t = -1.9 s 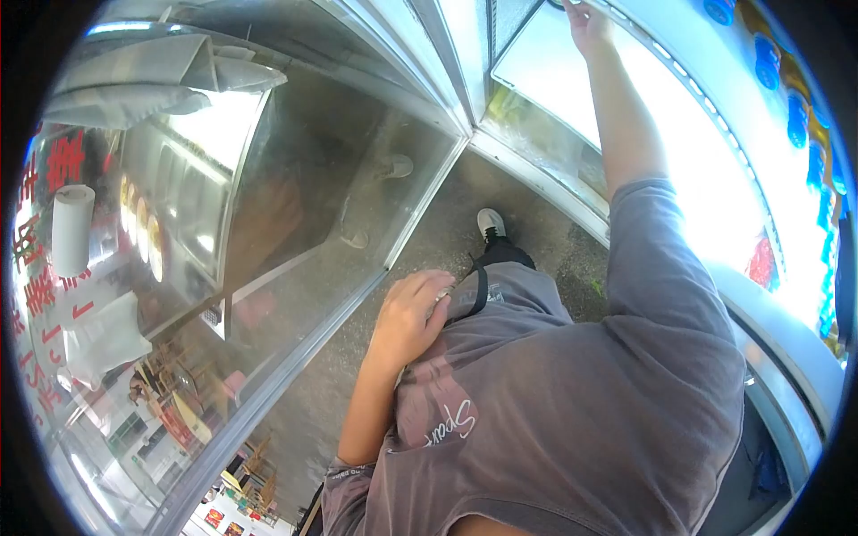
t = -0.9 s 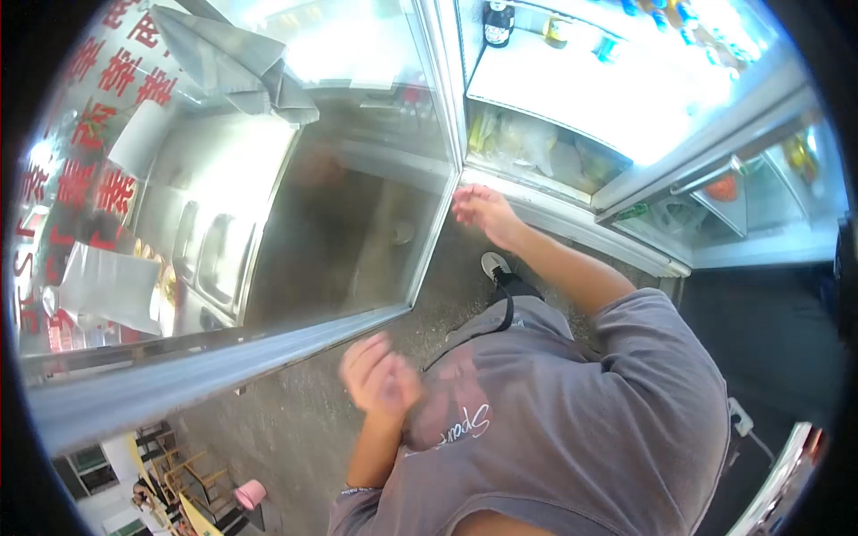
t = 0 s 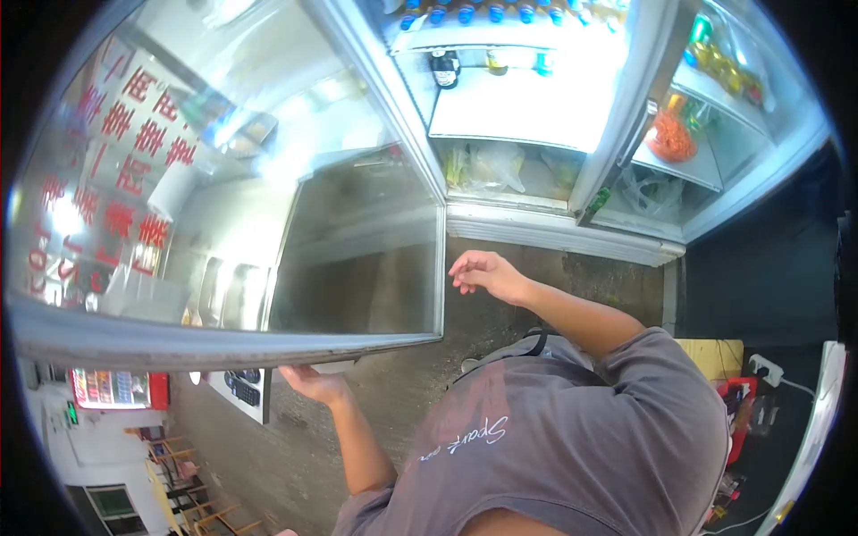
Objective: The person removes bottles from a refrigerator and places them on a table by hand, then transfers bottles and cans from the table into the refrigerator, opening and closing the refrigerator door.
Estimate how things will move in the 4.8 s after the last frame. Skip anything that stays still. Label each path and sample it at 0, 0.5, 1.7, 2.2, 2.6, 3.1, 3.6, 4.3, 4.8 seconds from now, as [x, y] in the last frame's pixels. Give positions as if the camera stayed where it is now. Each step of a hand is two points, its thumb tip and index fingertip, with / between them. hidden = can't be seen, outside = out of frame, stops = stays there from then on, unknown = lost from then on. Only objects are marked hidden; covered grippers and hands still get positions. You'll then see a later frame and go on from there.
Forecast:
left-hinged glass refrigerator door: [255, 201] [285, 163] [509, 80] stops
amber beer bottle with gold cap: hidden hidden [669, 455] [669, 455] [669, 455] [669, 454] [664, 443] [663, 447] [653, 329]
left hand: [282, 368]/[286, 344] [427, 313]/[426, 297] [519, 334]/[531, 337] [537, 383]/[541, 395] [561, 435]/[563, 446] [562, 510]/[567, 516] [541, 493]/[548, 497] [513, 403]/[522, 409] [514, 349]/[522, 353]
right hand: [459, 279]/[452, 276] [568, 326]/[546, 328] [628, 295]/[625, 289] [626, 420]/[625, 413] [645, 479]/[649, 476] [679, 475]/[695, 482] [692, 448]/[689, 452] [699, 446]/[693, 448] [678, 301]/[681, 292]

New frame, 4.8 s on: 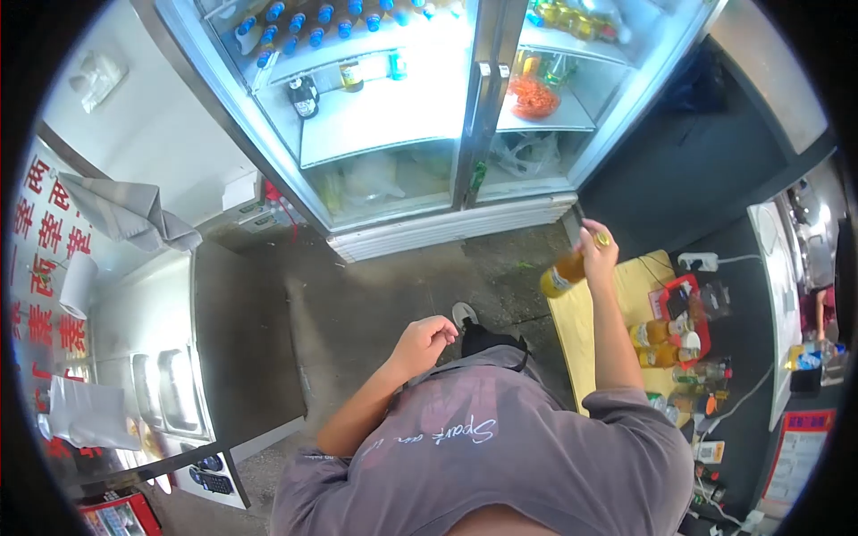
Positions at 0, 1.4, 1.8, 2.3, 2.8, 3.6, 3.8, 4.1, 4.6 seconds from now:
left-hinged glass refrigerator door: [355, 94] [354, 71] [360, 86] [308, 102] [170, 240] [181, 279] stops
amber beer bottle with gold cap: [570, 268] [500, 159] [518, 237] [495, 271] [418, 276] [372, 173] [362, 134] [359, 112] [361, 117]
left hand: [442, 333]/[451, 334] [400, 282]/[406, 272] [409, 267]/[414, 245] [411, 349]/[353, 325] [264, 435]/[197, 441] [306, 275]/[297, 253] [314, 229]/[310, 207] [310, 201]/[309, 182] [303, 186]/[304, 170]
right hand: [583, 229]/[582, 221] [485, 106]/[482, 96] [496, 197]/[491, 183] [468, 258]/[458, 254] [377, 271]/[367, 271] [338, 143]/[331, 141] [334, 106]/[330, 104] [334, 88]/[333, 87] [338, 89]/[341, 93]

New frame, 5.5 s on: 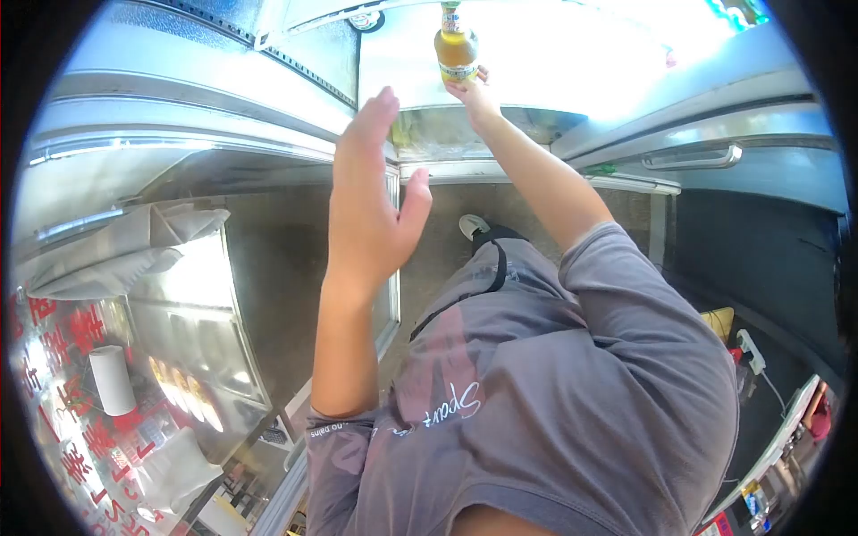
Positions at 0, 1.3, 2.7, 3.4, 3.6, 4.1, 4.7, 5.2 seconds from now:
amber beer bottle with gold cap: [456, 48] hidden hidden hidden hidden hidden outside outside
right hand: [455, 84]/[474, 65] [447, 22]/[446, 18] [446, 9]/[442, 3] [452, 9]/[464, 1] [449, 8]/outside [445, 39]/[458, 26] [452, 298]/[446, 292] [453, 356]/[449, 350]

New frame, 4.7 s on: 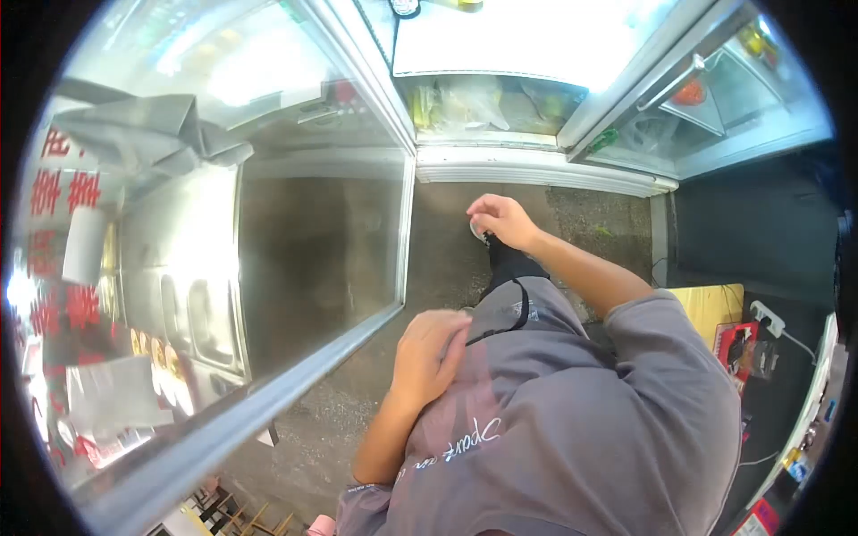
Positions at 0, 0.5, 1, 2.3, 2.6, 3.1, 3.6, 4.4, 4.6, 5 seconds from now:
left-hinged glass refrigerator door: [228, 221] [207, 223] [207, 214] outside outside stops
left hand: [457, 337]/[461, 315] [274, 433]/[249, 417] [266, 428]/[260, 405] [606, 305]/[603, 316] [637, 293]/[630, 298] [601, 344]/[608, 340] [608, 417]/[622, 413] [632, 464]/[642, 456] [625, 464]/[635, 455] [616, 454]/[627, 444]
right hand: [476, 219]/[470, 214] [477, 275]/[472, 271] [491, 306]/[485, 301] [672, 228]/[666, 207] [654, 218]/[646, 206] [641, 336]/[637, 322] [677, 411]/[678, 403] [735, 394]/[731, 400] [737, 394]/[731, 398] [729, 408]/[725, 409]

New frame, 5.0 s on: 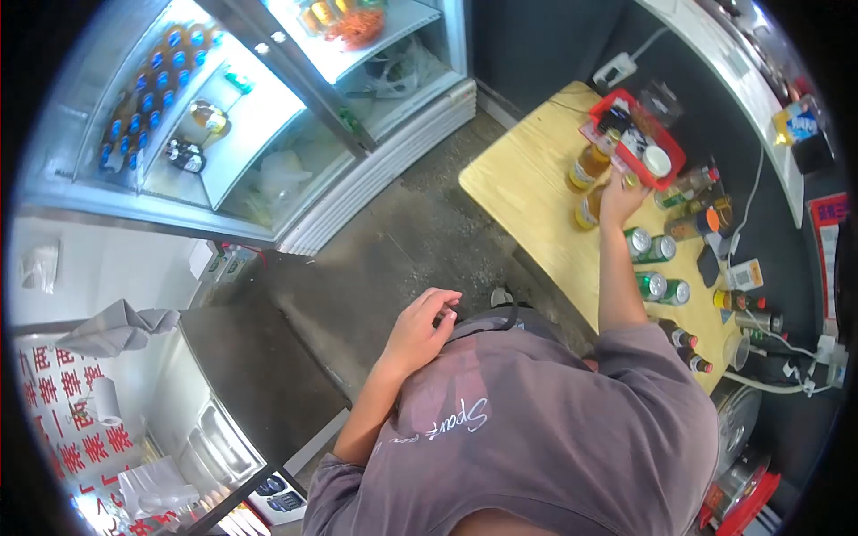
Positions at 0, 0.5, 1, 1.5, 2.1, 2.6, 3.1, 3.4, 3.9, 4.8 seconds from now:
left-hinged glass refrigerator door: [208, 134] [208, 134] [208, 134] [208, 134] [196, 131] [183, 142] [166, 188] [140, 296] [153, 362] [176, 345]
amber beer bottle with gold cap: [598, 204] [495, 199] [362, 142] [304, 90] [311, 93] [342, 150] [326, 186] [294, 208] [238, 198] [221, 144]
left hand: [452, 315]/[458, 298] [363, 313]/[369, 294] [330, 272]/[331, 256] [303, 216]/[299, 204] [294, 249]/[288, 235] [260, 267]/[252, 251] [233, 321]/[189, 309] [224, 377]/[185, 397] [200, 371]/[176, 409] [194, 242]/[186, 233]
right hand: [619, 165]/[621, 171] [500, 151]/[498, 149] [337, 105]/[333, 94] [274, 69]/[275, 56] [274, 70]/[277, 59] [304, 139]/[290, 131] [287, 180]/[276, 176] [259, 203]/[249, 200] [212, 188]/[208, 186] [203, 139]/[203, 133]

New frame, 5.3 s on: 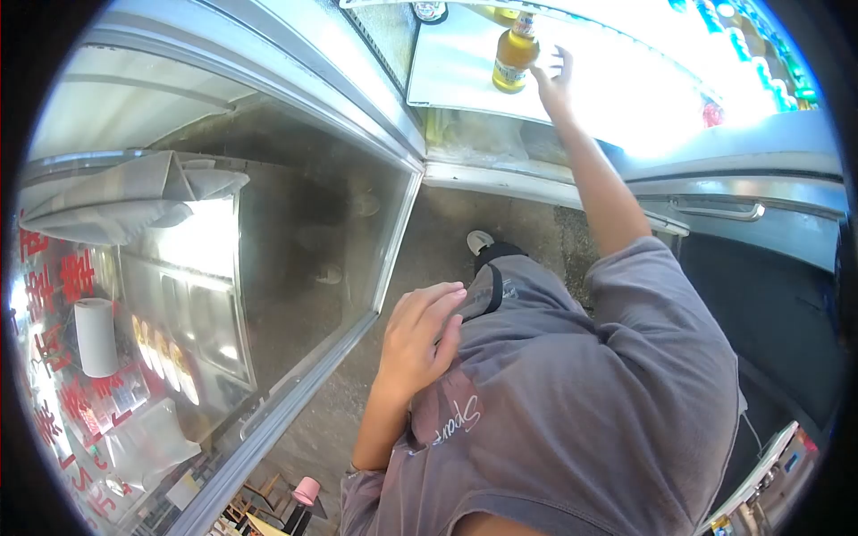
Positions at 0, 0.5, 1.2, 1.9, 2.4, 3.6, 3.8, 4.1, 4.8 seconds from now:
amber beer bottle with gold cap: [515, 56] [515, 52] [513, 36] [509, 33] [510, 34] [503, 37] [508, 40] stops
left hand: [455, 317]/[461, 293] [465, 333]/[472, 306] [457, 308]/[463, 279] [459, 301]/[464, 270] [463, 303]/[469, 271] [465, 294]/[471, 261] [466, 293]/[472, 260] [460, 316]/[464, 286] [402, 453]/[402, 446]
right hand: [527, 65]/[554, 46] [514, 89]/[526, 78] [516, 57]/[524, 41] [509, 39]/[500, 35] [509, 42]/[503, 36] [500, 30]/[531, 23] [497, 31]/[522, 31] [509, 86]/[522, 79] [507, 238]/[510, 227]

